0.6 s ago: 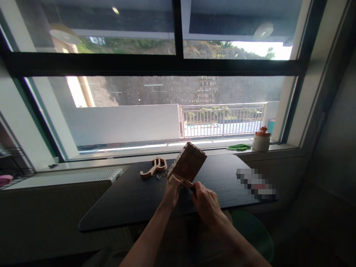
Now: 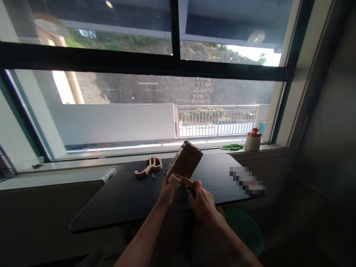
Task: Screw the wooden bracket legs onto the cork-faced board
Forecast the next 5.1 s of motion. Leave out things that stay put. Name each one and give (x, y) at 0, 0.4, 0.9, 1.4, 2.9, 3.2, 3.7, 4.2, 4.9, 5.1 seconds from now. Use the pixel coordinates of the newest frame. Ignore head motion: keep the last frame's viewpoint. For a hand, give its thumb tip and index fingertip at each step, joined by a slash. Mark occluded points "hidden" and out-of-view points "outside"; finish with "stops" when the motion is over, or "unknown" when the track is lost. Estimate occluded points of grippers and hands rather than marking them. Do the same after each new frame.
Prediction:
cork-faced board with wooden bracket leg: (185, 162) (183, 160) (181, 158) (181, 159) (181, 159) (181, 159) (180, 159) (176, 155) (176, 157) (172, 158)
black-handled screwdriver: (191, 190) (191, 186) (192, 184) (190, 186) (189, 184) (189, 185) (190, 184) (188, 176) stops
left hand: (181, 179)/(177, 173) (180, 178)/(177, 174) (179, 178)/(175, 173) (178, 178)/(174, 173) (178, 178)/(175, 173) (179, 178)/(175, 173) (178, 178)/(174, 174) (176, 171)/(170, 166) (176, 174)/(171, 168) (173, 175)/(170, 171)
right hand: (193, 194)/(193, 187) (193, 185)/(192, 186) (195, 188)/(192, 182) (191, 184)/(191, 186) (189, 186)/(190, 181) (190, 187)/(189, 181) (189, 185)/(189, 180) (190, 177)/(188, 176) (192, 180)/(189, 176) (192, 180)/(189, 175)

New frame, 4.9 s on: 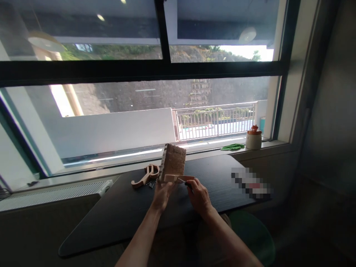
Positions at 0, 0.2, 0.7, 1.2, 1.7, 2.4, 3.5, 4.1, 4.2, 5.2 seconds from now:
cork-faced board with wooden bracket leg: (173, 164) (168, 166) (174, 169) (170, 165) (166, 168) (162, 170) stops
left hand: (173, 183)/(168, 176) (170, 184)/(167, 179) (157, 162)/(160, 168) (168, 166)/(166, 166) (170, 184)/(168, 179) (168, 185)/(166, 181) stops

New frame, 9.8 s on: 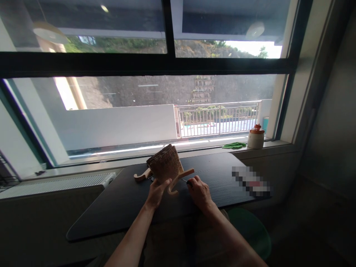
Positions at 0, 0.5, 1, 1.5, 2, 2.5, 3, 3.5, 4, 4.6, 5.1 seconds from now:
black-handled screwdriver: (189, 184) (188, 187) (198, 175) (197, 176) (200, 175) (183, 186) (182, 189) (185, 188) (185, 188) stops
right hand: (190, 184)/(189, 184) (187, 186)/(189, 187) (193, 176)/(194, 176) (194, 177)/(194, 176) (198, 174)/(197, 173) (179, 189)/(177, 188) (176, 192)/(176, 190) (186, 190)/(183, 186) (185, 190)/(182, 185) (184, 190)/(181, 192) (180, 192)/(182, 185)

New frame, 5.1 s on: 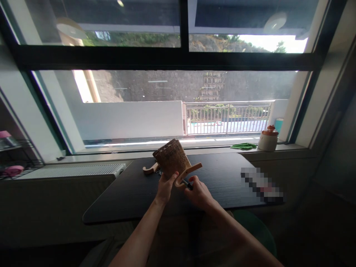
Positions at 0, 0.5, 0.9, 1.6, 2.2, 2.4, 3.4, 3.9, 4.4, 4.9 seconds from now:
black-handled screwdriver: (189, 185) (189, 182) (186, 180) (190, 181) (190, 183) (190, 185) (199, 180) (197, 178) (196, 179) (200, 182)
right hand: (188, 188)/(189, 182) (194, 187)/(189, 187) (188, 186)/(185, 185) (196, 183)/(192, 181) (187, 188)/(188, 185) (190, 184)/(190, 184) (199, 182)/(198, 179) (200, 180)/(197, 179) (200, 182)/(197, 183) (199, 184)/(200, 176)

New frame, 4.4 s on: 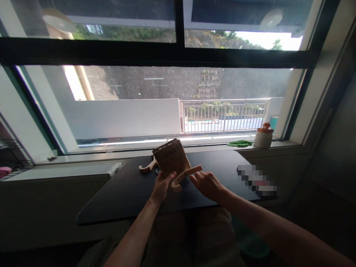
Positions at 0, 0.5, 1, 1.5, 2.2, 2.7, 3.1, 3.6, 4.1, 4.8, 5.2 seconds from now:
cork-faced board with wooden bracket leg: (172, 159) (173, 159) (172, 160) (172, 160) (173, 160) (174, 160) (178, 160) (181, 165) (181, 165) (189, 173) (190, 171)
black-handled screwdriver: (192, 177) (196, 179) (193, 178) (195, 177) (195, 180) (195, 177) (204, 184) (209, 171) (209, 171) (209, 171) (212, 170)
left hand: (175, 174)/(172, 169) (177, 174)/(173, 170) (176, 174)/(172, 170) (176, 174)/(173, 170) (177, 174)/(173, 170) (177, 174)/(175, 170) (181, 171)/(177, 167) (181, 169)/(182, 167) (181, 170)/(181, 168) (175, 160)/(178, 169) (175, 168)/(174, 162)
right hand: (197, 179)/(194, 180) (195, 181)/(197, 174) (192, 183)/(193, 179) (200, 178)/(195, 176) (193, 184)/(194, 177) (192, 182)/(192, 180) (203, 178)/(202, 187) (201, 171)/(200, 171) (201, 171)/(200, 169) (206, 169)/(207, 166) (206, 169)/(207, 168)

